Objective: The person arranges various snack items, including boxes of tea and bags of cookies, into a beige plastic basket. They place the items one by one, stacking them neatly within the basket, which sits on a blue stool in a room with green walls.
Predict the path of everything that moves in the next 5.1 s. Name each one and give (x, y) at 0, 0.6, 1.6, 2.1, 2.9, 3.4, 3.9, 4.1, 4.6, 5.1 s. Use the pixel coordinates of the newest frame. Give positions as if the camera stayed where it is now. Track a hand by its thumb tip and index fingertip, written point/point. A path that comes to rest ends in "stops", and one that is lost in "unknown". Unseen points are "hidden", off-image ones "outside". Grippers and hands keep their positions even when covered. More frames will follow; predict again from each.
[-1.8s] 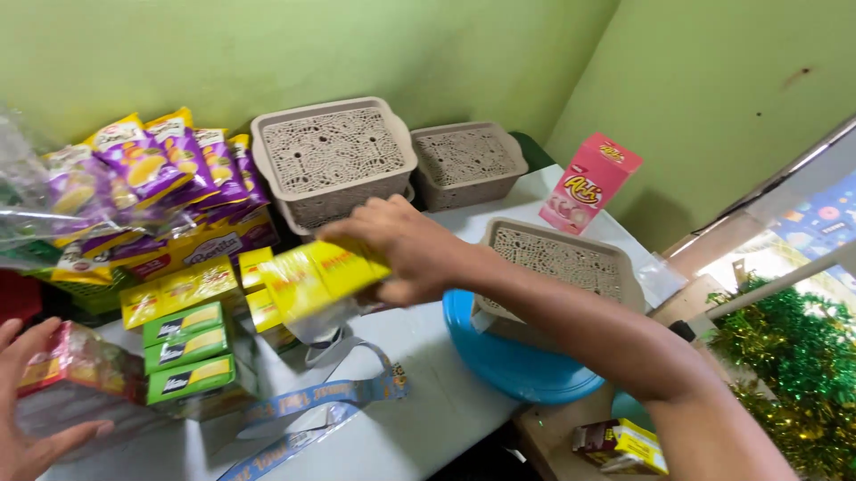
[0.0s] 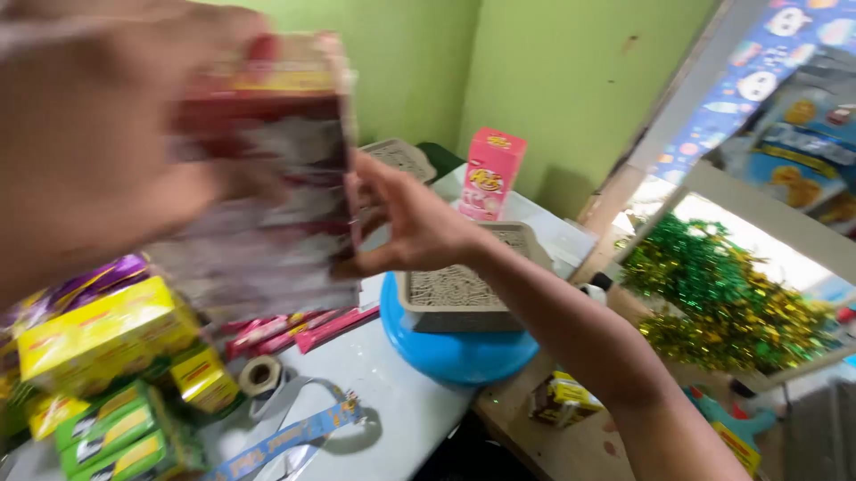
stack of red Poci tea boxes: (267, 180) (495, 183) (487, 189) (490, 184) (492, 183) (461, 232) stops
beige perforated plastic basket: (471, 281) (471, 281) (471, 281) (471, 281) (471, 281) (471, 281) (471, 285) (473, 284) (479, 265) (468, 277)
right hand: (339, 287)/(318, 213) (518, 234)/(517, 185) (506, 260)/(512, 222) (540, 223)/(542, 178) (566, 153)/(534, 141) (549, 252)/(544, 244) (507, 315)/(507, 298) (509, 322)/(506, 304) (536, 288)/(526, 260) (508, 321)/(503, 267)

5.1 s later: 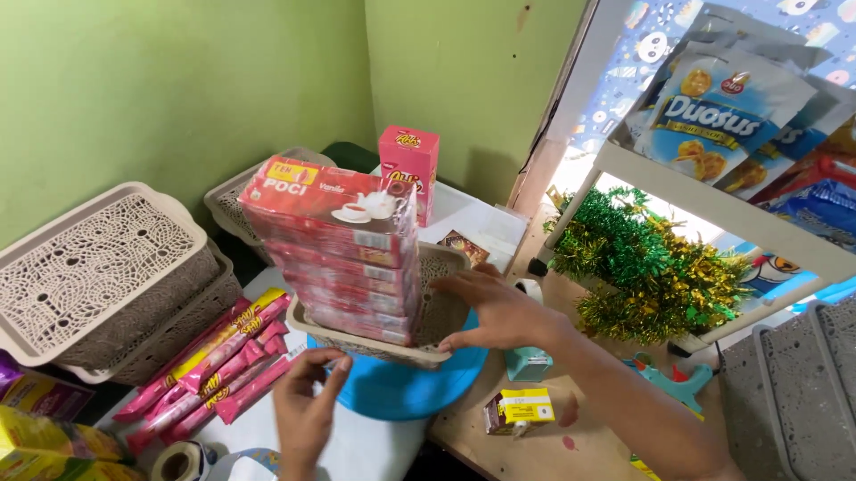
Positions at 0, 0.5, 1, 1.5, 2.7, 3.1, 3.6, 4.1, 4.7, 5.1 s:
beige perforated plastic basket: (391, 305) (385, 329) (386, 324) stops
left hand: (347, 362)/(346, 357) (377, 367)/(386, 372) (426, 401)/(434, 396) (418, 382)/(420, 375) (401, 356)/(407, 352) (396, 355)/(402, 352) stops
right hand: (441, 346)/(430, 282) (442, 342)/(434, 290) (434, 389)/(422, 394) (416, 371)/(422, 364) (428, 326)/(423, 277) (427, 327)/(421, 276) (427, 329)/(420, 275) (452, 317)/(429, 273) (434, 335)/(431, 262) (433, 334)/(428, 263)

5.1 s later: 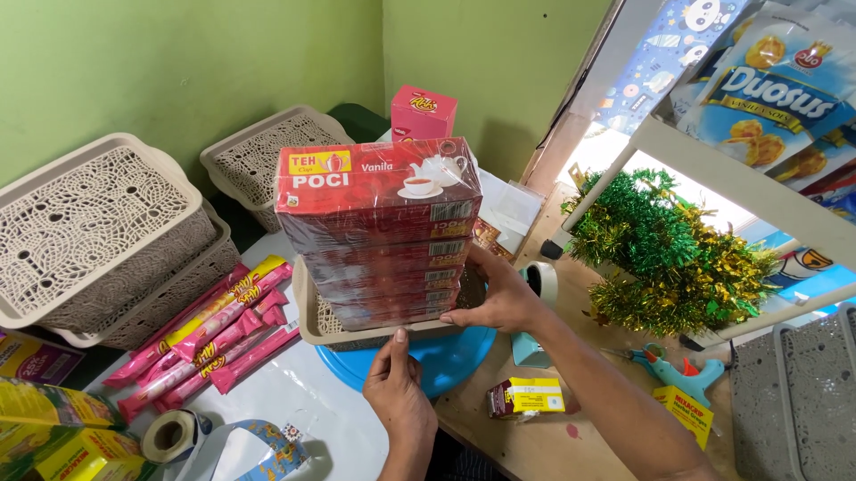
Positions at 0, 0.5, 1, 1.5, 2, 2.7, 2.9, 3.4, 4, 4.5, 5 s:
beige perforated plastic basket: (391, 302) (392, 301) (389, 297) (389, 299) (390, 295) (398, 280) (402, 273) (414, 266) (419, 276) (416, 284) (416, 284)
left hand: (397, 333)/(405, 333) (388, 339)/(399, 358) (395, 347)/(395, 324) (386, 344)/(390, 326) (391, 329)/(382, 339) (338, 314)/(339, 307) (320, 317)/(314, 311) (390, 285)/(314, 237) (373, 264)/(340, 218) (519, 426)/(517, 373) (504, 424)/(508, 379)
right hand: (443, 318)/(442, 242) (441, 319)/(439, 249) (440, 317)/(437, 252) (439, 318)/(437, 254) (440, 318)/(439, 257) (454, 315)/(453, 247) (456, 343)/(455, 278) (454, 357)/(450, 307) (489, 329)/(485, 296) (539, 422)/(525, 367) (548, 416)/(521, 385)

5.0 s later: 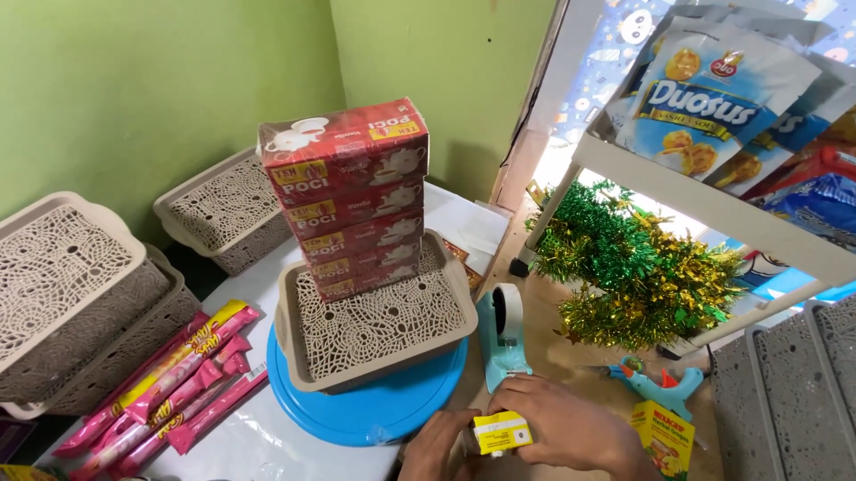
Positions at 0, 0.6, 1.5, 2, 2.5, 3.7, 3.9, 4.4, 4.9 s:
yellow and brown tea drink carton: (500, 433) (385, 286) (377, 273) (377, 273) (376, 274) (364, 283) stops
left hand: (478, 461)/(478, 412) (376, 308)/(349, 273) (370, 314)/(344, 281) (368, 305)/(344, 286) (372, 311)/(339, 293) (331, 234)/(265, 153) stops
right hand: (516, 451)/(488, 419) (415, 296)/(417, 251) (400, 306)/(410, 289) (403, 301)/(411, 288) (407, 304)/(414, 288) (364, 221)/(361, 223) (374, 221)/(369, 216) (368, 213)/(365, 218) (370, 215)/(368, 215)

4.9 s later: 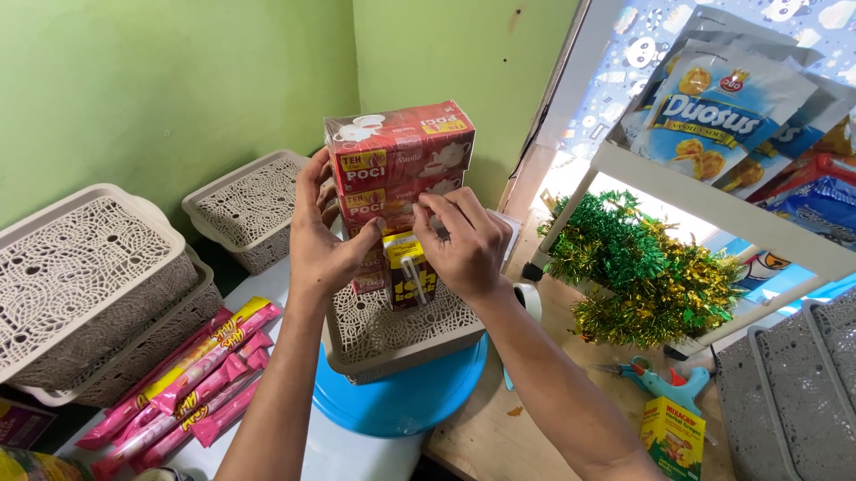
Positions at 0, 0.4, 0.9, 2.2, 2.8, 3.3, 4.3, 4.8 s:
left hand: (381, 222)/(328, 145) (381, 223)/(330, 147) (383, 223)/(330, 148) (383, 223)/(329, 147) (408, 200)/(334, 134) (405, 195)/(336, 133) (407, 201)/(342, 137) (408, 202)/(343, 134)
right hand: (422, 205)/(421, 205) (418, 205)/(414, 206) (412, 217)/(431, 205) (413, 209)/(412, 212) (414, 211)/(414, 218) (420, 212)/(414, 215) (418, 214)/(411, 200) (416, 227)/(410, 216)

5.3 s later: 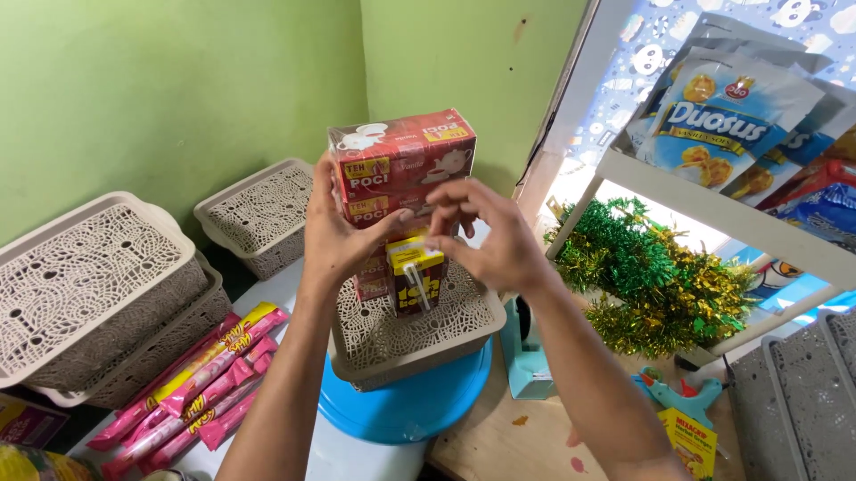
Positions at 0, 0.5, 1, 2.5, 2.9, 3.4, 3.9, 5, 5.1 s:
left hand: (409, 219)/(338, 144) (424, 283)/(310, 190) (425, 285)/(316, 191) (418, 292)/(311, 198) (405, 307)/(335, 231) (403, 320)/(353, 246) stops
right hand: (430, 243)/(425, 203) (416, 244)/(412, 208) (414, 240)/(411, 218) (441, 217)/(470, 203) (429, 296)/(455, 239) (429, 304)/(460, 242) stops

